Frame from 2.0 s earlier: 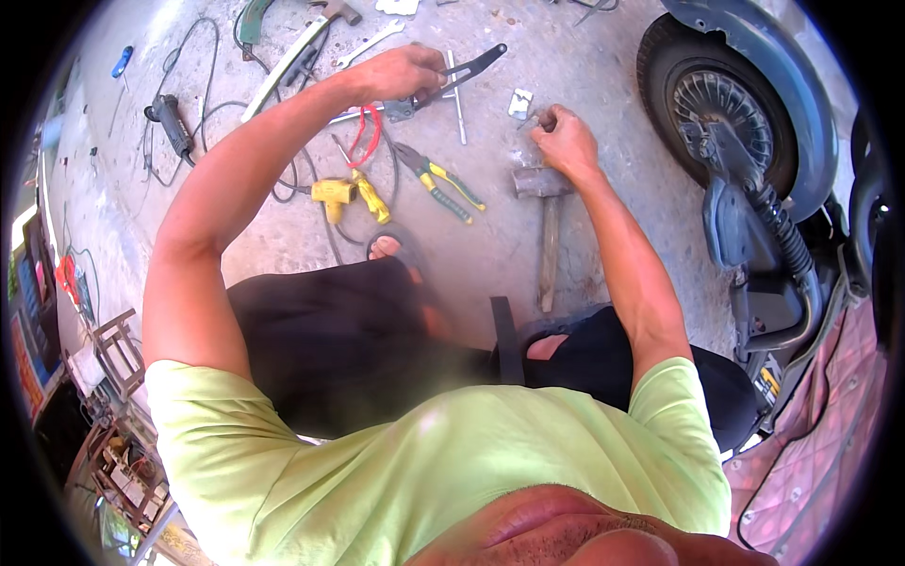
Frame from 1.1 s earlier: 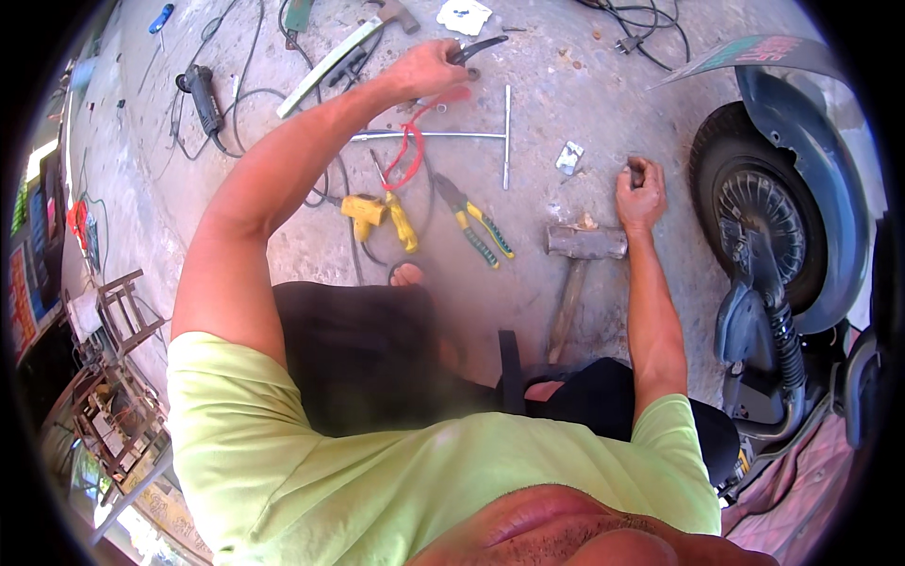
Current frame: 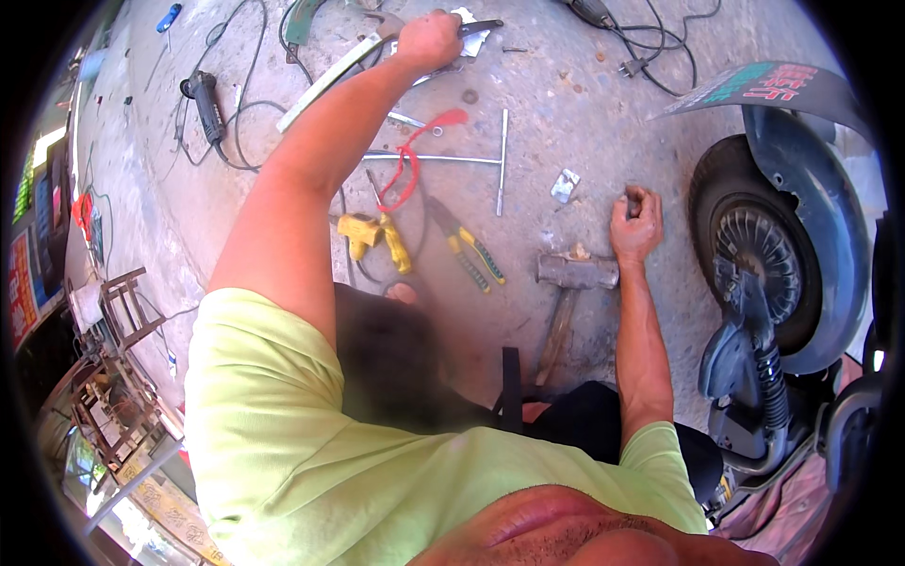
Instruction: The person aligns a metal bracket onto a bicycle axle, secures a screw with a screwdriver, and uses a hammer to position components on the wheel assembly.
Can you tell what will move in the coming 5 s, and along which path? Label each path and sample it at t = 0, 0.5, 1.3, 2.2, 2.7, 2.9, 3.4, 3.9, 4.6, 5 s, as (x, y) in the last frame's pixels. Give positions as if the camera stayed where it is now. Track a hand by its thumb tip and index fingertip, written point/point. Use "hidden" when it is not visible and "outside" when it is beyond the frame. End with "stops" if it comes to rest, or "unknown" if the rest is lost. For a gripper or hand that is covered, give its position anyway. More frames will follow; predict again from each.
black metal bracket: (464, 28) (462, 25) (452, 17) (622, 155) (650, 191) (673, 207) (690, 210) (726, 247) stops
small silver screw: hidden hidden hidden hidden hidden hidden (715, 246) (716, 271) (724, 266) (728, 265)
left hand: (455, 39)/(452, 29) (454, 38)/(449, 28) (455, 32)/(448, 22) (620, 178)/(615, 161) (646, 212)/(647, 188) (663, 220)/(673, 192) (673, 209)/(695, 195) (711, 233)/(740, 239) stops
right hand: (625, 199)/(631, 189) (624, 199)/(629, 191) (619, 197)/(627, 188) (626, 183)/(613, 170) (663, 198)/(655, 191) (683, 220)/(674, 214) (713, 256)/(717, 252) (712, 277)/(715, 276) (722, 266)/(720, 270) (723, 267)/(721, 270)

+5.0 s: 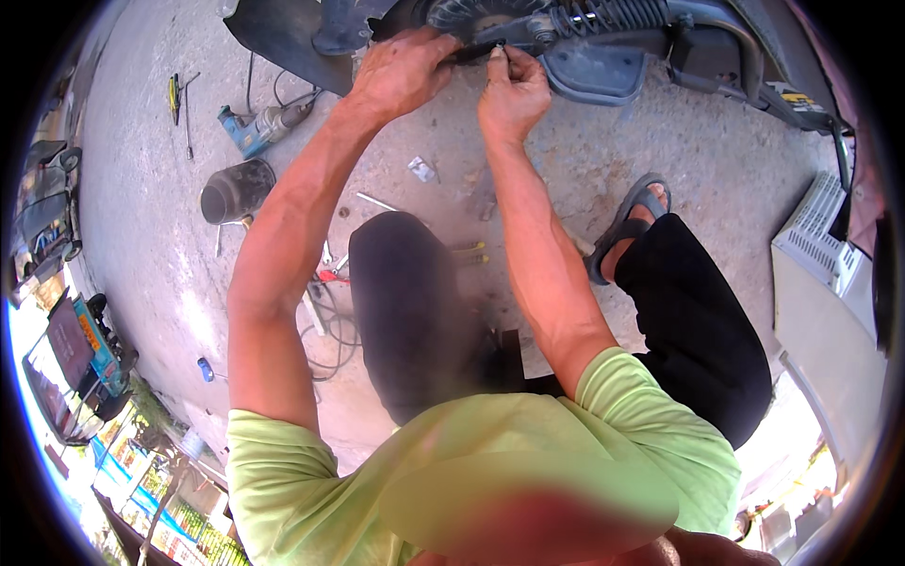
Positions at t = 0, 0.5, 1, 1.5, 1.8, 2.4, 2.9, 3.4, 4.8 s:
left hand: (444, 69)/(454, 43) (442, 67)/(454, 46) (450, 64)/(463, 41) (445, 65)/(451, 50) (446, 63)/(440, 47) (443, 64)/(426, 52) (437, 65)/(427, 58) stops

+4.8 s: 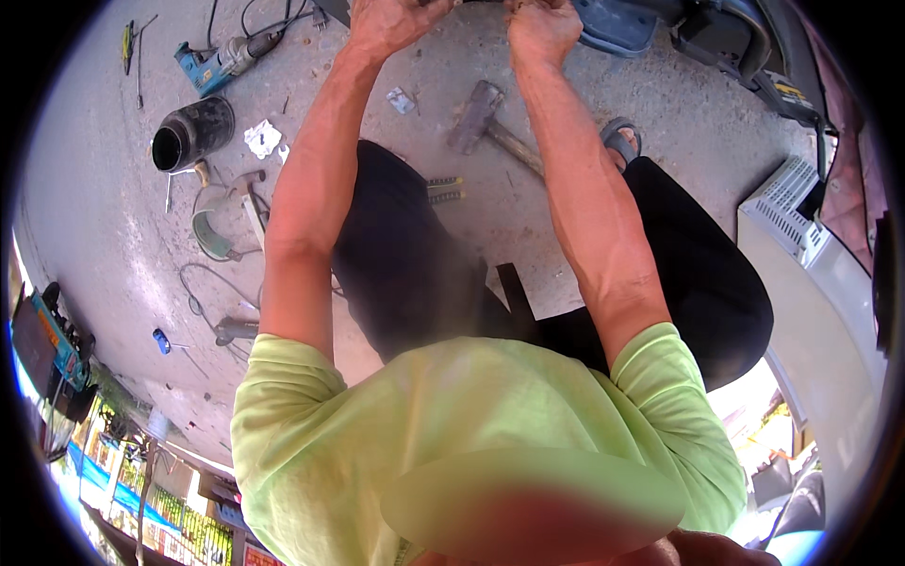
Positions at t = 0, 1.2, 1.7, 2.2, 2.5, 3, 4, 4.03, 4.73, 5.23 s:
black metal bracket: hidden (502, 41) (554, 49) (523, 108) (500, 133) (491, 127) (516, 103) (517, 102) (500, 88) (490, 89)
yellow-handled screwdriver: hidden hidden hidden hidden hidden hidden hidden hidden (289, 309) (262, 391)
red plastic strip: hidden (285, 249) (285, 249) (285, 249) (285, 249) hidden hidden hidden (272, 266) (249, 310)
left hand: (448, 0)/outside (259, 194)/(258, 194) (335, 246)/(335, 246) (338, 245)/(335, 246) (363, 249)/(361, 251) (360, 248)/(360, 250) (334, 248)/(337, 249) (332, 249)/(336, 250) (272, 283)/(271, 283) (250, 331)/(249, 332)
right hand: outside (530, 9)/outside (578, 10)/outside (558, 77)/(547, 58) (516, 116)/(514, 101) (484, 141)/(473, 121) (522, 126)/(507, 109) (520, 125)/(508, 109) (502, 109)/(489, 96) (493, 107)/(478, 93)

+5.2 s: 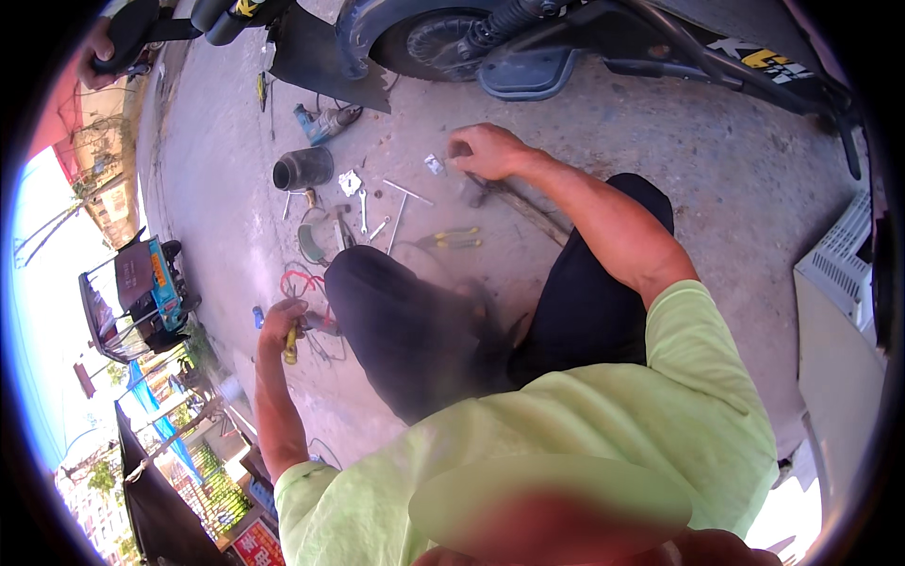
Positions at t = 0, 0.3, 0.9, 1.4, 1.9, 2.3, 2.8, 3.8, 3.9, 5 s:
black metal bracket: (461, 150) (467, 148) (464, 212) (471, 215) (504, 210) (465, 157) (442, 148) (432, 118) stops
yellow-handled screwdriver: (291, 337) (287, 263) (438, 159) (477, 170) (516, 174) (481, 153) (486, 155) (466, 135) (454, 137) (462, 134)
red plastic strip: (298, 279) (319, 223) (456, 113) (481, 124) (499, 144) (488, 135) stops
small silver screw: hidden hidden hidden hidden hidden hidden (475, 138) (455, 105) stops
left hand: (298, 295)/(300, 298) (289, 222)/(296, 228) (424, 122)/(438, 141) (466, 124)/(478, 138) (487, 144)/(496, 142) (456, 173)/(473, 170) (425, 160)/(434, 154) (421, 129)/(428, 122) stops
right hand: (460, 163)/(455, 154) (466, 161)/(460, 152) (456, 186)/(449, 180) (468, 207)/(466, 198) (505, 200)/(510, 193) (470, 136)/(478, 130) (472, 140)/(484, 133) (490, 157)/(470, 126) (483, 164)/(460, 136) (484, 156)/(465, 133)

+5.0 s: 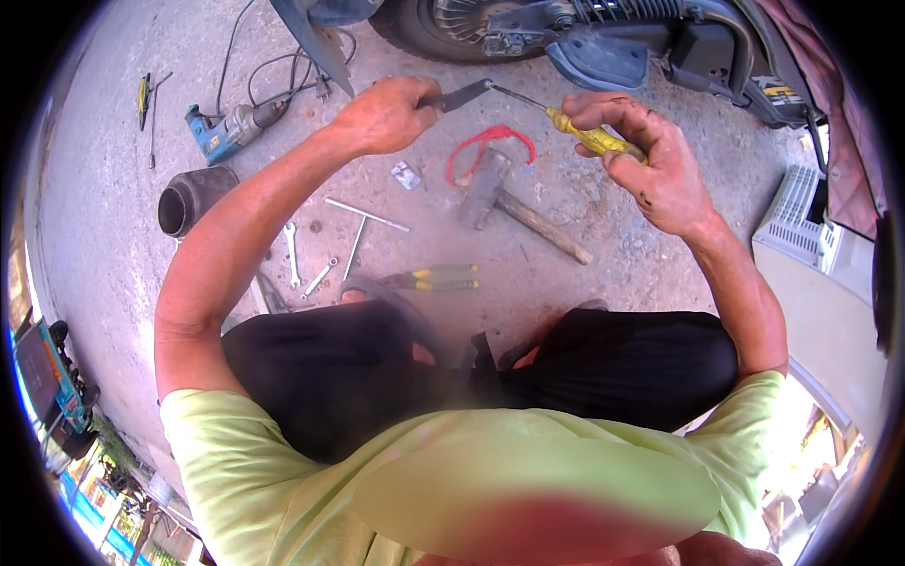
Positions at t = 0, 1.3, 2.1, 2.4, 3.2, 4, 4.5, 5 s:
black metal bracket: (447, 100) (488, 34) (491, 35) (491, 35) (492, 38) (489, 39) (487, 38) (499, 37)
yellow-handled screwdriver: (571, 125) (551, 115) stops
small silver screw: (489, 83) (523, 35) stops
left hand: (435, 110)/(432, 102) (447, 42)/(464, 33) (448, 46)/(465, 35) (450, 48)/(465, 38) (452, 56)/(464, 44) (455, 54)/(463, 43) (452, 53)/(460, 43) (457, 64)/(472, 45)
right hand: (611, 160)/(576, 124) (547, 152)/(563, 125) stops

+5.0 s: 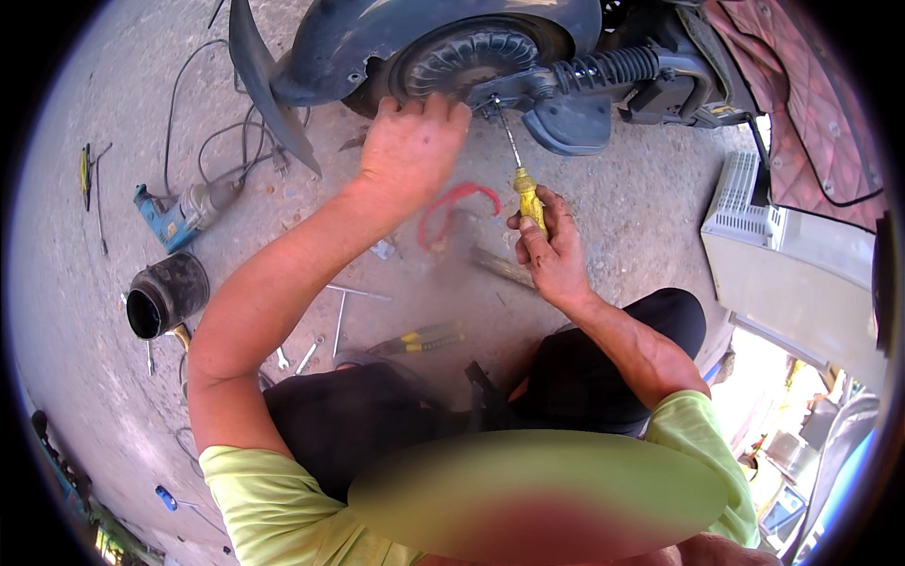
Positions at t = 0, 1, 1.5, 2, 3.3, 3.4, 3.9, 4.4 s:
black metal bracket: (475, 106) (464, 106) (461, 105) (463, 106) (457, 104) stops
left hand: (433, 137)/(448, 116) (421, 125)/(440, 110) (417, 121)/(440, 108) (424, 124)/(440, 111) (427, 112)/(438, 97) (429, 111)/(438, 96) (433, 107)/(438, 96) (435, 105)/(438, 91)
right hand: (525, 220)/(531, 190) (528, 208)/(505, 200) (535, 194)/(505, 198) (527, 200)/(510, 207) (539, 187)/(513, 202) (537, 188)/(514, 200) (542, 184)/(512, 199) (542, 181)/(518, 201)

